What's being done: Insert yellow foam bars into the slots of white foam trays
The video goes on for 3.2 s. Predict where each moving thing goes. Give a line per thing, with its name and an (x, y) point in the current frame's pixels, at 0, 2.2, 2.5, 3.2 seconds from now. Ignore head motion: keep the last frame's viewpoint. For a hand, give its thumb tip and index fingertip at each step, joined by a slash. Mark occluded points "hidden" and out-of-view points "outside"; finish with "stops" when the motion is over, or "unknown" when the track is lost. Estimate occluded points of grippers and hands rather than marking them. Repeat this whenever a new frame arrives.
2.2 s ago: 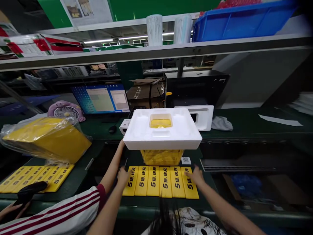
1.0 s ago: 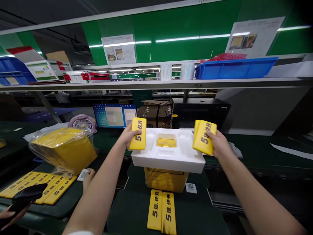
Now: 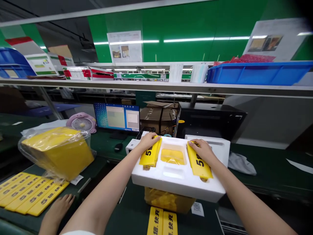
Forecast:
pair of yellow printed foam bars: (199, 161) (203, 168) stops
white foam base tray: (215, 148) hidden (251, 186) outside
left hand: (160, 137)/(158, 139) (135, 170)/(135, 168) (133, 206)/(136, 206) (156, 204)/(151, 195)

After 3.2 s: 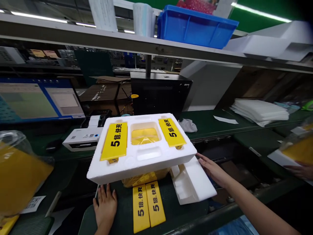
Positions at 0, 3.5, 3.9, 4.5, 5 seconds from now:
pair of yellow printed foam bars: hidden (142, 220) (148, 215) (141, 220) (169, 219)
left hand: (114, 192)/(108, 184) (102, 130)/(104, 122) (80, 213)/(71, 207) unknown
right hand: (199, 159)/(196, 154) (170, 123)/(172, 119) (159, 193)/(167, 184) (145, 200)/(150, 201) (172, 199)/(172, 192)

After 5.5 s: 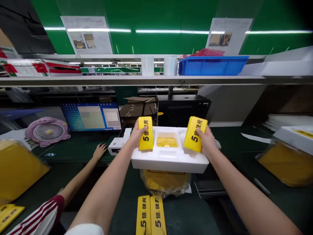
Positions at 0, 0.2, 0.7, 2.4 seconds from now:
pair of yellow printed foam bars: (146, 133) (148, 137) (147, 138) (147, 147)
pair of yellow printed foam bars: (195, 134) (191, 137) (188, 140) (191, 149)
left hand: (148, 127)/(140, 119) (153, 132)/(144, 122) (145, 124)/(145, 123) (151, 131)/(150, 134)
right hand: (197, 128)/(201, 124) (190, 132)/(194, 127) (183, 131)/(185, 125) (183, 134)/(182, 134)

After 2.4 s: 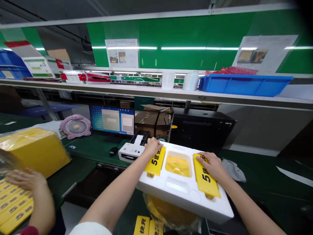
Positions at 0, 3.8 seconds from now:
pair of yellow printed foam bars: (156, 161) (207, 157)
pair of yellow printed foam bars: (206, 176) (265, 169)
left hand: (163, 143)/(160, 147) outside
right hand: (197, 156)/(196, 155) outside

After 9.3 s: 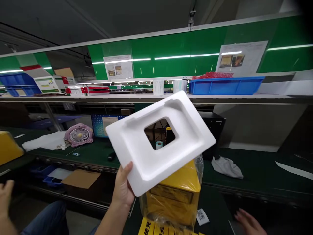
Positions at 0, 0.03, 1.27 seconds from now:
white slotted foam tray: (160, 140) (164, 141) (174, 166)
left hand: (131, 160)/(130, 153) (134, 161)/(133, 155) (144, 155)/(143, 147)
right hand: (239, 208)/(239, 210) (238, 205)/(237, 204) (204, 167)/(205, 160)

